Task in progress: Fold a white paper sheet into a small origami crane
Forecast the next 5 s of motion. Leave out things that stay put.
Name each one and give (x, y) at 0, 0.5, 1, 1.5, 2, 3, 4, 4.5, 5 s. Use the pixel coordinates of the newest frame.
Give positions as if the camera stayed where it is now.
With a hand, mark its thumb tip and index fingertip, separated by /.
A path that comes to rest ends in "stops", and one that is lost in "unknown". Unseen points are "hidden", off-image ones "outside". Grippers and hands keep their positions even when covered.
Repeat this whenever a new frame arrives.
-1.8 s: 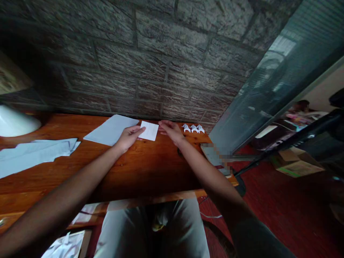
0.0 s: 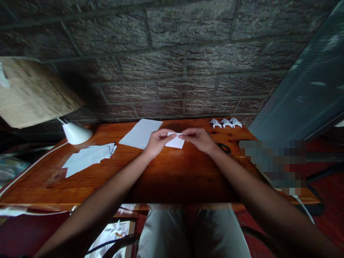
folded white paper: (175, 140) (176, 139) (175, 140) (175, 141) (178, 139) (180, 134) (173, 132) (174, 134) (176, 134)
left hand: (177, 135)/(175, 133) (178, 137)/(177, 135) (172, 131)/(175, 135) (171, 128)/(172, 135) (176, 136)/(175, 137) (174, 135)/(173, 141) (168, 126)/(169, 129) (168, 128)/(168, 127) (181, 142)/(180, 125)
right hand: (179, 137)/(179, 137) (179, 138)/(178, 135) (180, 138)/(180, 136) (180, 137)/(179, 135) (183, 135)/(182, 133) (186, 130)/(184, 131) (180, 139)/(180, 139) (180, 139)/(180, 139) (181, 136)/(181, 137)

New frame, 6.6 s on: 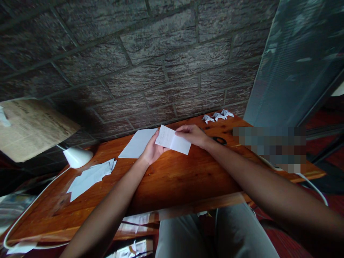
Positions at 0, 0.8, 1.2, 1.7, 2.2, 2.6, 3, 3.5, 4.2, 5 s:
folded white paper: (173, 140) (174, 145) (176, 143) (172, 144) (170, 144) (169, 144) (170, 146) (173, 145) (167, 143) (167, 142)
left hand: (159, 130)/(168, 131) (172, 142)/(173, 135) (171, 137)/(171, 132) (170, 140)/(169, 135) (167, 139)/(166, 135) (168, 139)/(166, 137) (168, 139)/(167, 137) (170, 139)/(170, 138) (165, 133)/(168, 135) (170, 136)/(169, 133)
right hand: (176, 133)/(174, 133) (175, 138)/(174, 138) (176, 134)/(173, 132) (173, 132)/(170, 131) (172, 133)/(168, 133) (172, 135)/(168, 134) (171, 137)/(167, 134) (171, 136)/(170, 137) stops

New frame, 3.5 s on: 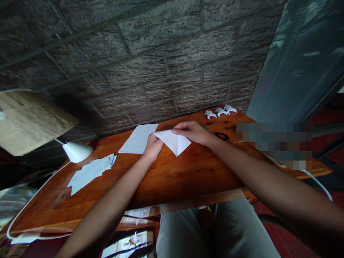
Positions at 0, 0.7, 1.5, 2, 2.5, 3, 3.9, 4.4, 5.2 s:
folded white paper: (175, 141) (168, 139) (168, 138) (167, 138) (168, 139) (168, 141) (170, 141) (170, 139) (175, 134)
left hand: (172, 135)/(171, 134) (166, 129)/(169, 131) (171, 132)/(170, 129) (165, 128)/(167, 129) (163, 126)/(163, 127) (160, 124)/(160, 123) (167, 131)/(167, 129) (168, 132)/(169, 130) (175, 141)/(157, 114)
right hand: (172, 132)/(171, 133) (173, 135)/(173, 133) (173, 135)/(172, 134) (172, 135)/(171, 133) (171, 136)/(171, 136) (170, 136)/(171, 138) (170, 142)/(169, 136) (170, 138)/(174, 138) (173, 133)/(174, 134)

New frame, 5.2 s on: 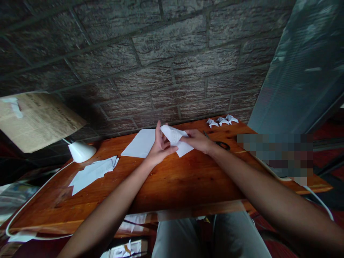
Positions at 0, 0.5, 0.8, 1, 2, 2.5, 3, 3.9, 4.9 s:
folded white paper: (178, 140) (178, 142) (176, 146) (173, 149) (179, 152) (178, 147) (176, 144) (175, 143) (172, 134)
left hand: (178, 147)/(162, 119) (173, 136)/(171, 138) (167, 133)/(166, 135) (166, 134)/(166, 134) (173, 141)/(171, 137) (172, 140)/(169, 136) (171, 139)/(171, 139) (170, 138)/(171, 139) (168, 135)/(167, 135)
right hand: (176, 139)/(177, 140) (179, 139)/(180, 141) (176, 144)/(177, 146) (175, 151)/(176, 150) (173, 148)/(174, 150) (178, 142)/(176, 141) (178, 138)/(178, 133) (179, 134)/(178, 132) (170, 155)/(165, 133)

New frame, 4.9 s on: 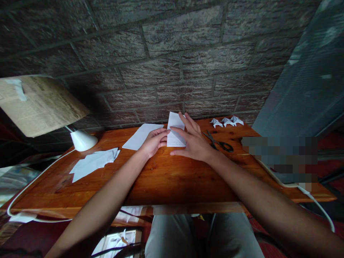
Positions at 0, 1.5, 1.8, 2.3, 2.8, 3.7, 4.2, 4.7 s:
folded white paper: (175, 130) (170, 142) (169, 143) (172, 141) (173, 140) (175, 139) stops
left hand: (171, 132)/(170, 132) (168, 129)/(170, 129) (169, 131)/(169, 130) (171, 133)/(171, 130) (173, 133)/(173, 129) (173, 131)/(177, 130) stops
right hand: (171, 152)/(169, 129) (183, 136)/(174, 135) (179, 140)/(173, 137) (178, 135)/(177, 126) (181, 125)/(180, 126) (182, 126)/(181, 128) (182, 125)/(181, 129) (181, 124)/(180, 124)

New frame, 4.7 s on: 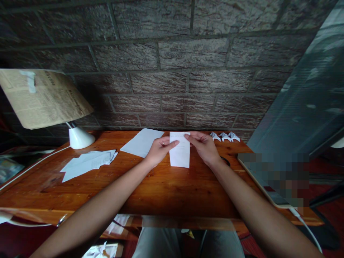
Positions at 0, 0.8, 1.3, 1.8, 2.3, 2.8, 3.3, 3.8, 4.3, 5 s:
folded white paper: (180, 149) (178, 150) (170, 150) (170, 149) (172, 150) (186, 152) (187, 153) (188, 156) (190, 160) (194, 164)
left hand: (179, 142)/(181, 140) (176, 139)/(177, 142) (169, 134)/(170, 140) (166, 130)/(168, 140) (165, 130)/(166, 133) (177, 139)/(174, 140) (177, 141)/(178, 140) (182, 146)/(182, 141) (183, 149)/(185, 145) (186, 150)/(187, 149)
right hand: (185, 135)/(183, 134) (184, 137)/(182, 137) (174, 148)/(172, 148) (174, 148)/(174, 150) (175, 148)/(175, 150) (184, 137)/(182, 138) (184, 138)/(182, 139) (183, 138)/(180, 139) (182, 139)/(181, 139) (183, 141)/(181, 141)

